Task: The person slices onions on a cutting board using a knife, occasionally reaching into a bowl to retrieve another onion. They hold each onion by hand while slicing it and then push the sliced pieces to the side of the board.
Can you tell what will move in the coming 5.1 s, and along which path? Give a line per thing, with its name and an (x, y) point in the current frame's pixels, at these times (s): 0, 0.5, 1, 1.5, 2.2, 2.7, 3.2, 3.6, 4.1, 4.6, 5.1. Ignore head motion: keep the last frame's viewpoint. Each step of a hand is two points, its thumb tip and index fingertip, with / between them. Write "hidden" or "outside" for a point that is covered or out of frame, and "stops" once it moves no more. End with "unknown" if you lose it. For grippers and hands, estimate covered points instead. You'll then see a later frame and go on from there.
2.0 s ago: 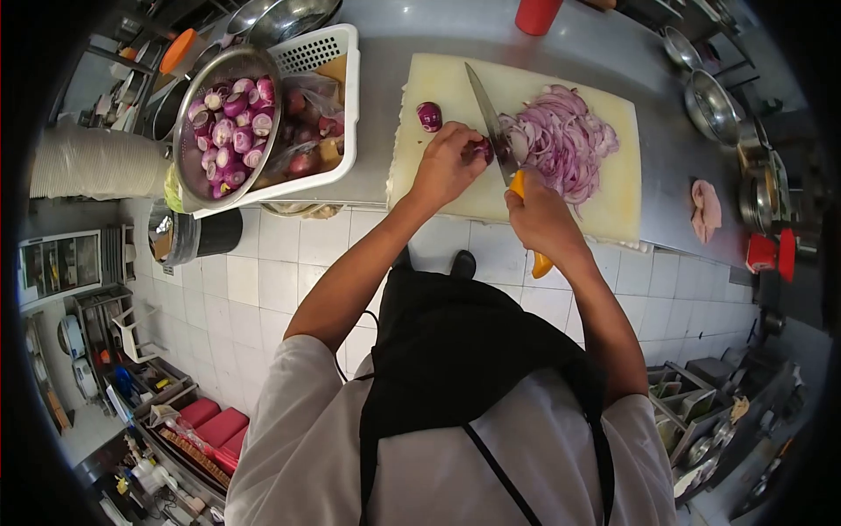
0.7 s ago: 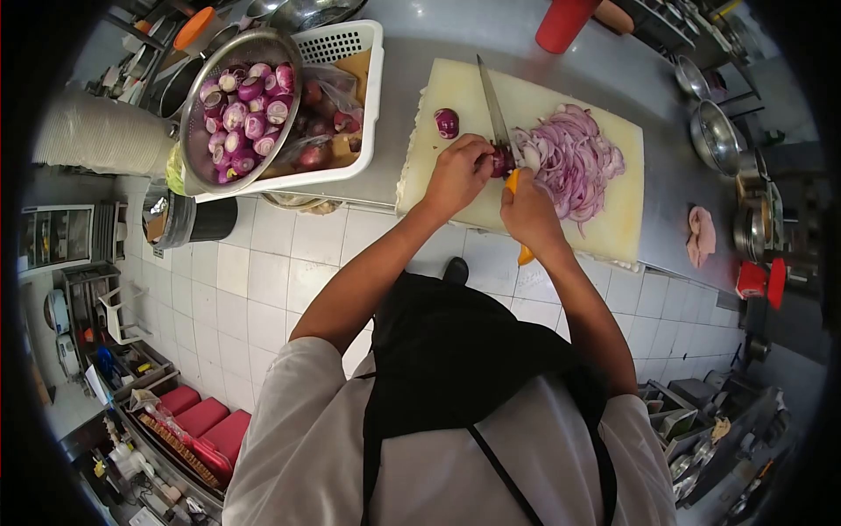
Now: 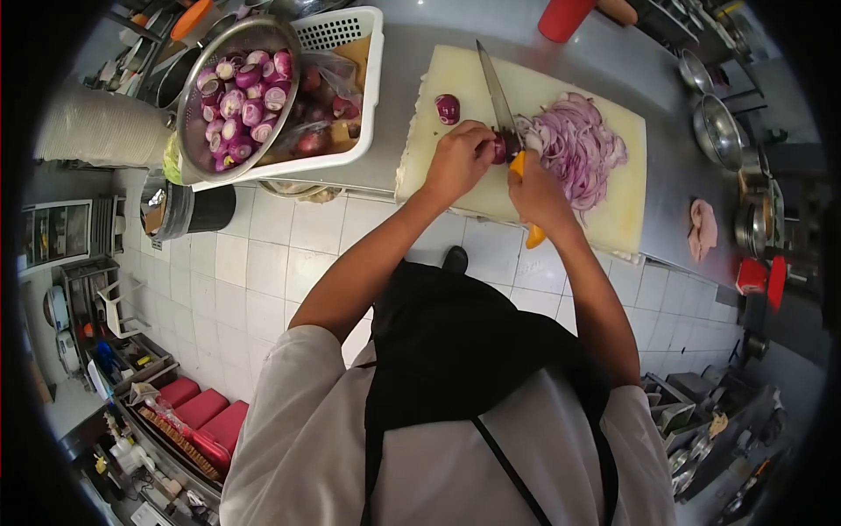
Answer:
knife with orange handle: (511, 141) (509, 154) (514, 164) (515, 157) (526, 148) (522, 153) (514, 162) (510, 147) (517, 150) (515, 141) (511, 159)
left hand: (491, 152)/(491, 142) (491, 145)/(491, 136) (491, 146)/(492, 136) (491, 145)/(491, 136) (494, 146)/(499, 136) (493, 142)/(491, 140) (495, 144)/(495, 143) (496, 136)/(494, 131) (499, 146)/(496, 142) stops
right hand: (512, 182)/(523, 172) (511, 189)/(521, 177) (523, 199)/(531, 189) (522, 189)/(530, 181) (528, 180)/(540, 169) (522, 185)/(532, 180) (512, 197)/(523, 191) (510, 178)/(522, 171) (517, 188)/(527, 182) (518, 171)/(526, 166) (512, 196)/(524, 187)

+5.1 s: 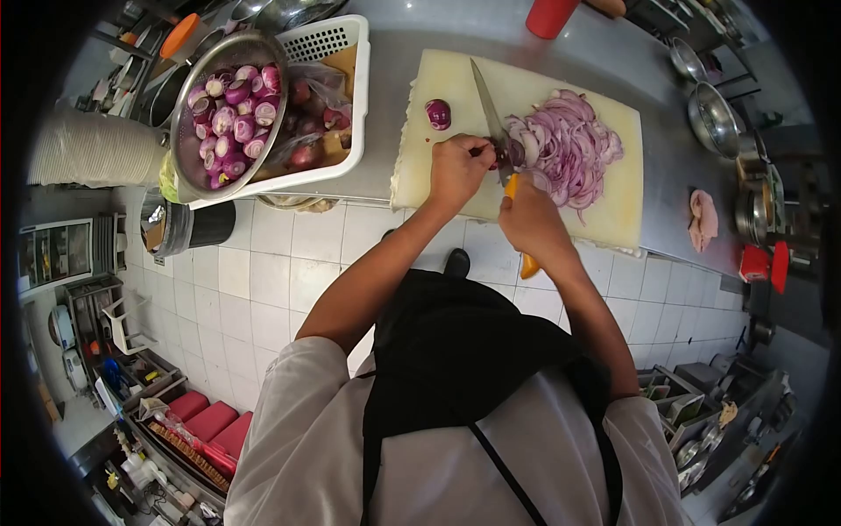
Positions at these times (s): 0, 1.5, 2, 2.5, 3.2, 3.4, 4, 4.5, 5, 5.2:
knife with orange handle: (505, 162) (505, 143) (510, 159) (504, 157) (515, 138) (489, 168) (516, 161) (507, 137) (508, 142) (501, 136)
red onion half: (438, 114) (438, 114) (438, 114) (438, 114) (438, 114) (438, 113) (485, 145) stops
left hand: (490, 149)/(487, 145) (490, 149)/(488, 146) (492, 149)/(489, 147) (489, 151)/(489, 146) (484, 144)/(482, 135) (439, 109)/(436, 94) (484, 152)/(482, 137) stops
right hand: (507, 199)/(520, 189) (511, 177)/(517, 167) (516, 194)/(522, 188) (507, 192)/(516, 185) (512, 172)/(521, 162) (489, 201)/(502, 194) (514, 195)/(524, 198) (509, 165)/(519, 162) (510, 172)/(522, 170) (504, 166)/(514, 162)

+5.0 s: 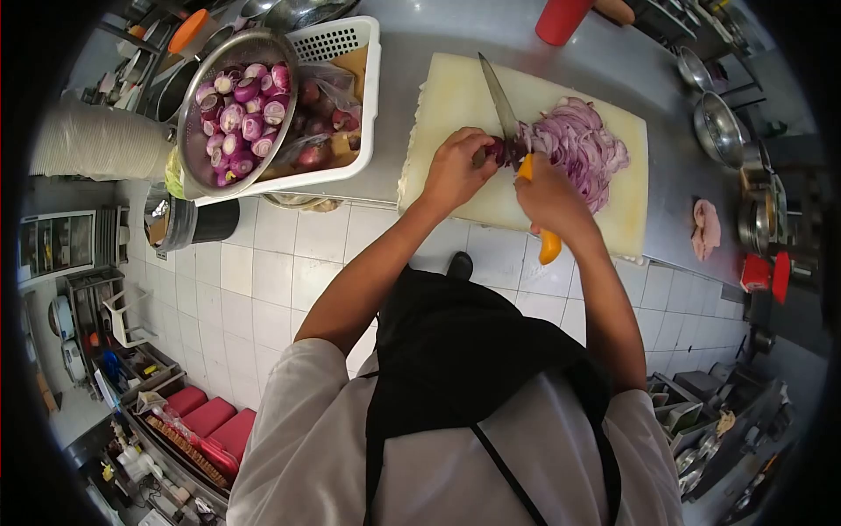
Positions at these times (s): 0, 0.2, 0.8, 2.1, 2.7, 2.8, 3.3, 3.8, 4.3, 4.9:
knife with orange handle: (516, 149) (509, 142) (513, 151) (510, 150) (507, 148) (517, 149) (517, 164) (511, 168) (506, 159) (504, 159)
right hand: (517, 179)/(529, 177) (511, 172)/(522, 169) (511, 186)/(522, 182) (513, 179)/(523, 175) (509, 182)/(520, 175) (522, 178)/(532, 171) (525, 200)/(532, 192) (516, 203)/(524, 193) (507, 194)/(519, 182) (505, 197)/(516, 186)

